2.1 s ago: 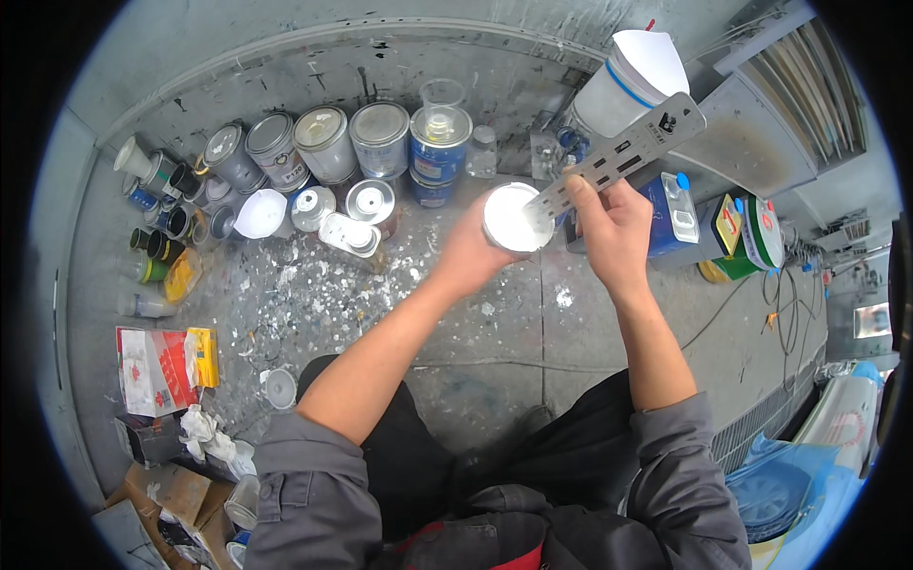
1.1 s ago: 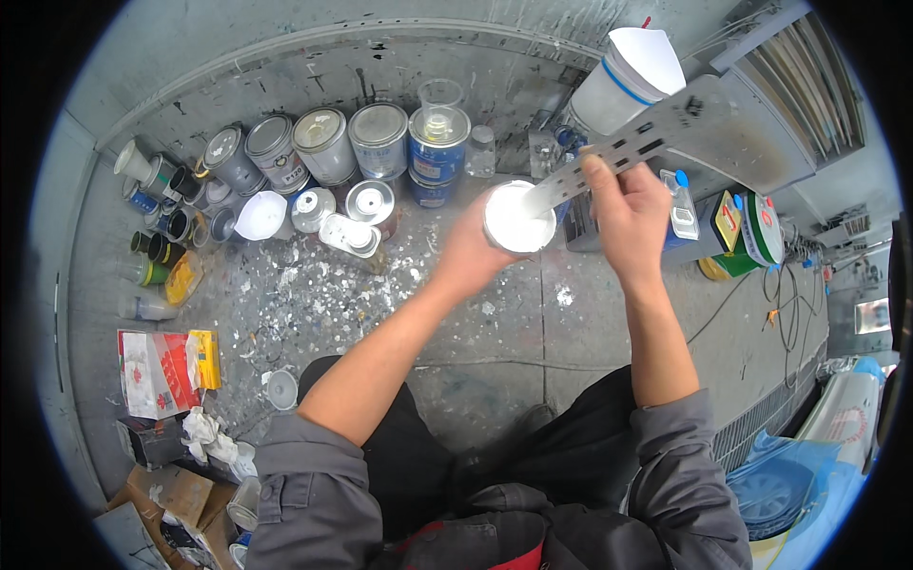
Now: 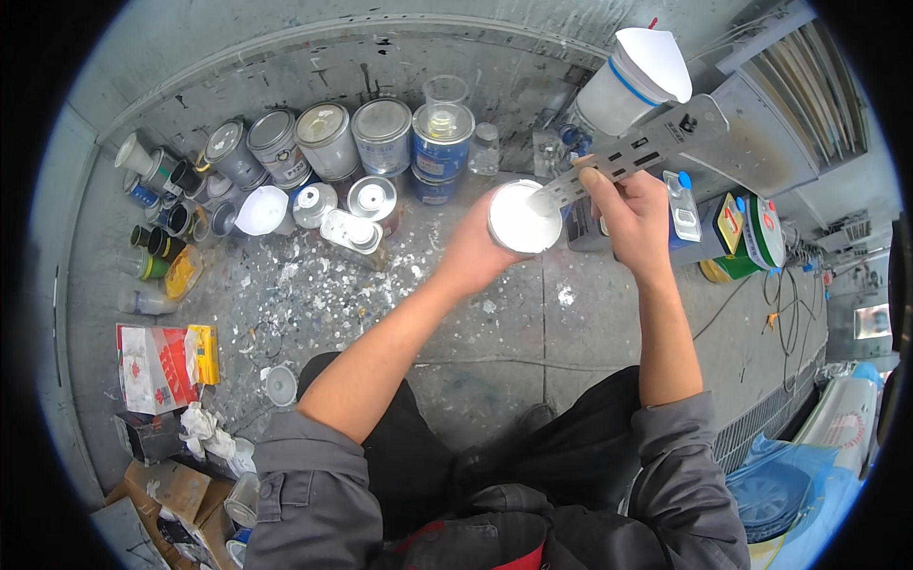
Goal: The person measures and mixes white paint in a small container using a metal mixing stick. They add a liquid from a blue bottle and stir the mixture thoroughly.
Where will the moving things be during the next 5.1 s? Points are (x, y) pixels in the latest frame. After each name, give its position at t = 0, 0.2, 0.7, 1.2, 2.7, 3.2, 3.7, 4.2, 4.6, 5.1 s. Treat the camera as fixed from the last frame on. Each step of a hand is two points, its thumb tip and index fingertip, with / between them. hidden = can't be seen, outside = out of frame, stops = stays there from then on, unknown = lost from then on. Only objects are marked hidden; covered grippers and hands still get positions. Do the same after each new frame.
right hand: (583, 177)/(575, 167) (579, 176)/(576, 174) (582, 168)/(581, 163) (606, 152)/(599, 146) (570, 184)/(569, 181) (581, 175)/(583, 174) (584, 166)/(584, 165) (592, 156)/(591, 154) (582, 174)/(579, 169) (579, 175)/(576, 178)

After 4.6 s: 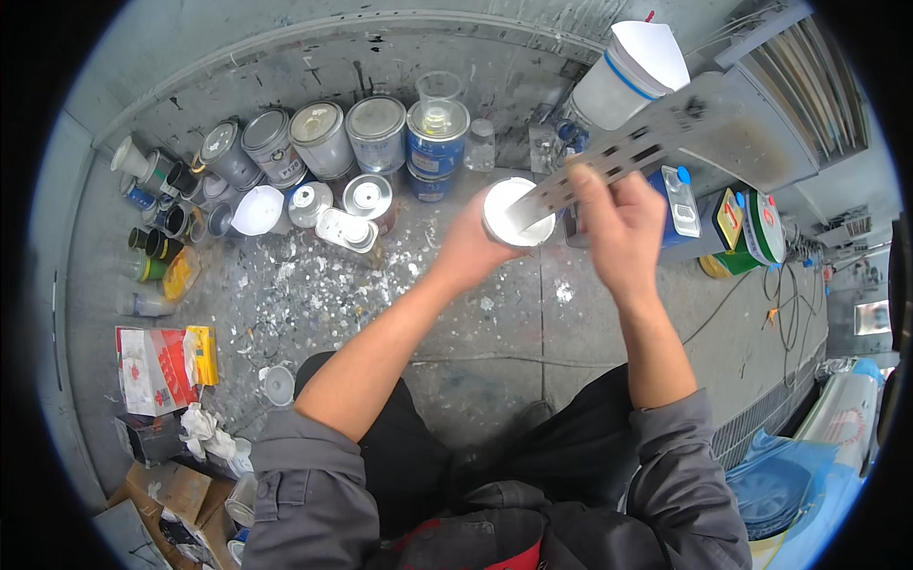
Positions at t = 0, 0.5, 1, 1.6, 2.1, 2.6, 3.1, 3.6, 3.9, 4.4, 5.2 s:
small cup of white paint: (518, 214) (516, 207) (506, 202) (507, 203) (508, 205) (512, 210) (514, 224) (506, 231) (516, 231) (556, 249) (557, 251)
slotted metal mixing stick: (609, 161) (618, 159) (681, 167) (728, 179) (740, 186) (666, 150) (621, 142) (604, 144) (610, 139) (658, 180) (655, 180)
blue rectangular can: (676, 208) (676, 208) (676, 208) (676, 208) (676, 208) (676, 208) (676, 208) (668, 213) (668, 239) (647, 302) (645, 306)
blue screw cap: (683, 174) (683, 174) (683, 174) (683, 174) (683, 174) (683, 174) (683, 174) (679, 177) (686, 207) (655, 280) (659, 276)
left hand: (536, 250)/(515, 190) (538, 242)/(512, 180) (523, 232)/(500, 177) (524, 235)/(501, 181) (524, 240)/(502, 181) (526, 250)/(509, 185) (527, 260)/(515, 200) (518, 273)/(501, 208) (528, 275)/(514, 210) (561, 289)/(556, 224) (564, 288)/(559, 230)
right hand: (579, 169)/(576, 165) (576, 171)/(574, 174) (695, 162)/(677, 143) (761, 182)/(745, 156) (780, 196)/(764, 163) (637, 156)/(626, 149) (601, 156)/(591, 170) (656, 210)/(690, 197) (658, 248)/(693, 228) (649, 303)/(678, 285) (652, 287)/(671, 282)

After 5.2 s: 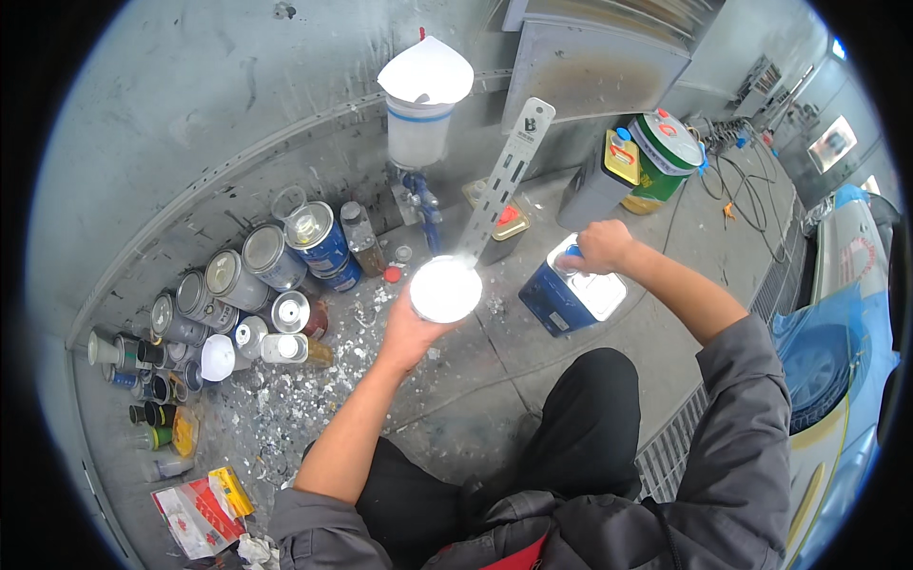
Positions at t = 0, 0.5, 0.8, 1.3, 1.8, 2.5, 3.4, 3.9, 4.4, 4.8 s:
small cup of white paint: (445, 289) (448, 289) (446, 289) (453, 291) (460, 294) (482, 275) (496, 285) stops
slotted metal mixing stick: (504, 178) (508, 181) (505, 180) (512, 180) (519, 179) (543, 157) (559, 182) stops
blue rectangular can: (569, 289) (569, 289) (569, 289) (569, 289) (568, 281) (617, 273) (618, 286) stops
blue screw cap: (573, 252) (574, 252) (574, 251) (608, 294) hidden hidden hidden hidden hidden hidden
left hand: (465, 319)/(441, 270) (468, 319)/(443, 271) (467, 319)/(443, 271) (473, 321)/(447, 274) (480, 324)/(451, 274) (507, 305)/(476, 252) (515, 308)/(485, 262) stops
right hand: (567, 268)/(587, 252) (592, 259)/(565, 258) (585, 272)/(581, 252) (598, 305)/(611, 279) (584, 306)/(590, 258) (643, 301)/(604, 253) (615, 304)/(582, 270) stops

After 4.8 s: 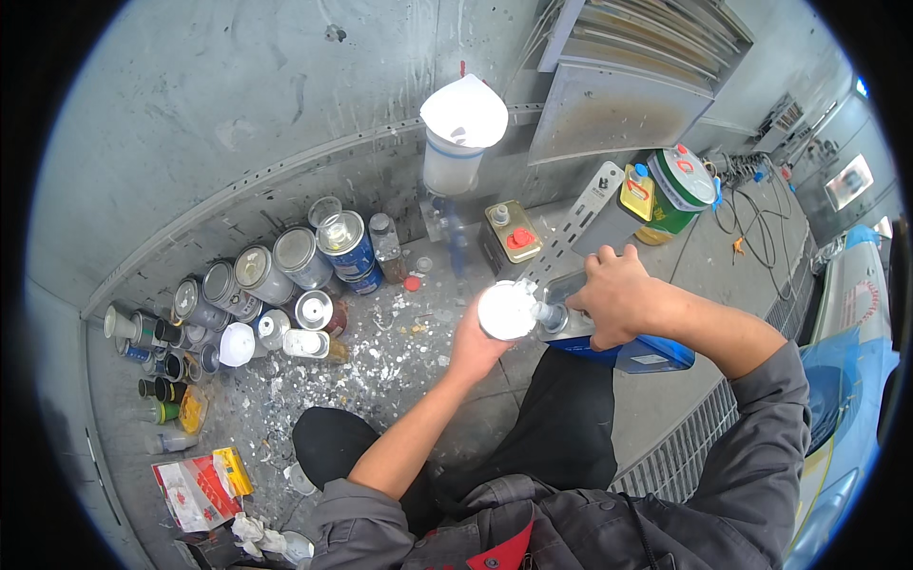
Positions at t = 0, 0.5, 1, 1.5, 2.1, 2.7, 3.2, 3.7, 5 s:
small cup of white paint: (508, 311) (508, 311) (515, 299) (484, 300) (444, 312) (427, 312) (422, 304) stops
slotted metal mixing stick: (573, 224) (574, 224) (584, 207) (549, 194) (505, 210) (472, 232) (452, 283) (452, 243) (440, 247)
blue rectangular can: (615, 326) (615, 326) (619, 317) (577, 243) (536, 228) stops
left hand: (522, 333)/(500, 289) (526, 331)/(503, 288) (531, 325)/(509, 277) (506, 329)/(478, 278) (463, 335)/(434, 289) (444, 333)/(418, 294) (440, 325)/(414, 286) (438, 325)/(413, 285) (434, 323)/(404, 284)
right hand: (605, 338)/(585, 308) (605, 338)/(583, 308) (631, 322)/(607, 272) (580, 244)/(603, 210) (545, 206)/(540, 202) (456, 255)/(454, 254) (432, 306)/(420, 296) (436, 270)/(434, 263) (423, 281)/(421, 274)

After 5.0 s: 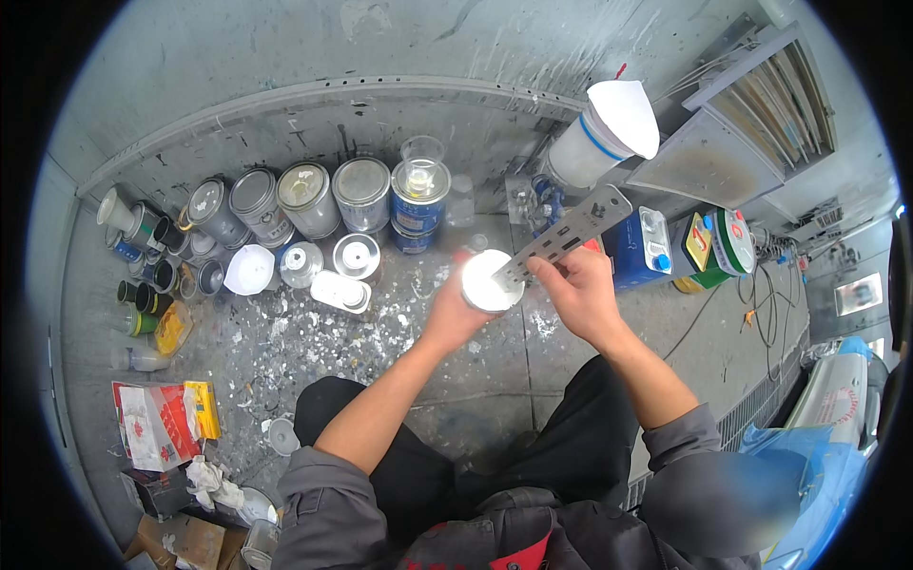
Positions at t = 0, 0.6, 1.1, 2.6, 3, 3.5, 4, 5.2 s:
slotted metal mixing stick: (564, 235) (576, 219) (563, 234) (563, 230) (578, 217) (560, 228) (580, 210) (651, 234)
right hand: (534, 265)/(531, 257) (547, 245)/(544, 235) (535, 260)/(533, 251) (536, 255)/(536, 248) (552, 242)/(549, 230) (533, 254)/(533, 249) (556, 233)/(553, 225) (660, 237)/(650, 236)

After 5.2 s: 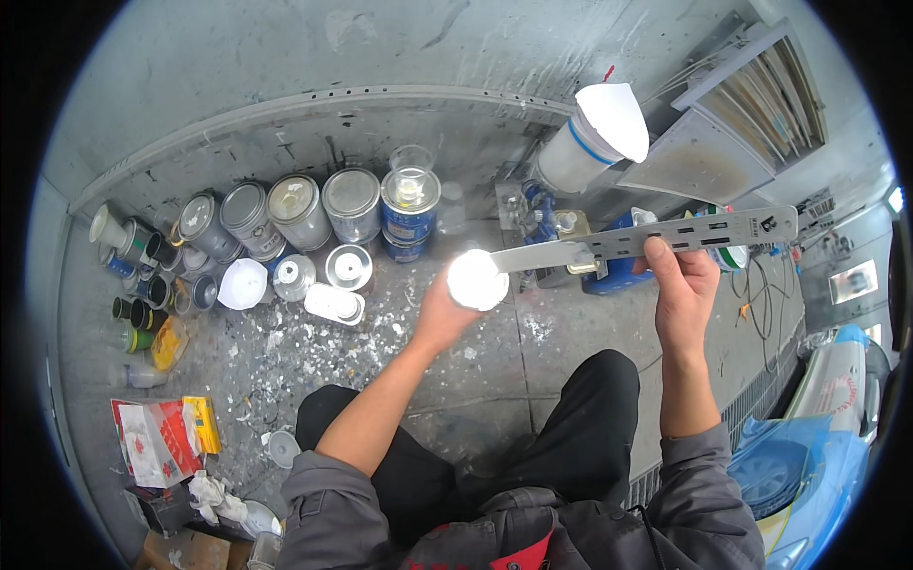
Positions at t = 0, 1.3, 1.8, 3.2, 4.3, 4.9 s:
slotted metal mixing stick: (642, 239) (665, 237) (614, 240) (535, 241) (493, 248) (495, 244)
right hand: (652, 243)/(642, 242) (679, 242)/(669, 228) (589, 254)/(585, 250) (506, 272)/(505, 263) (480, 278)/(486, 274) (482, 278)/(489, 275)

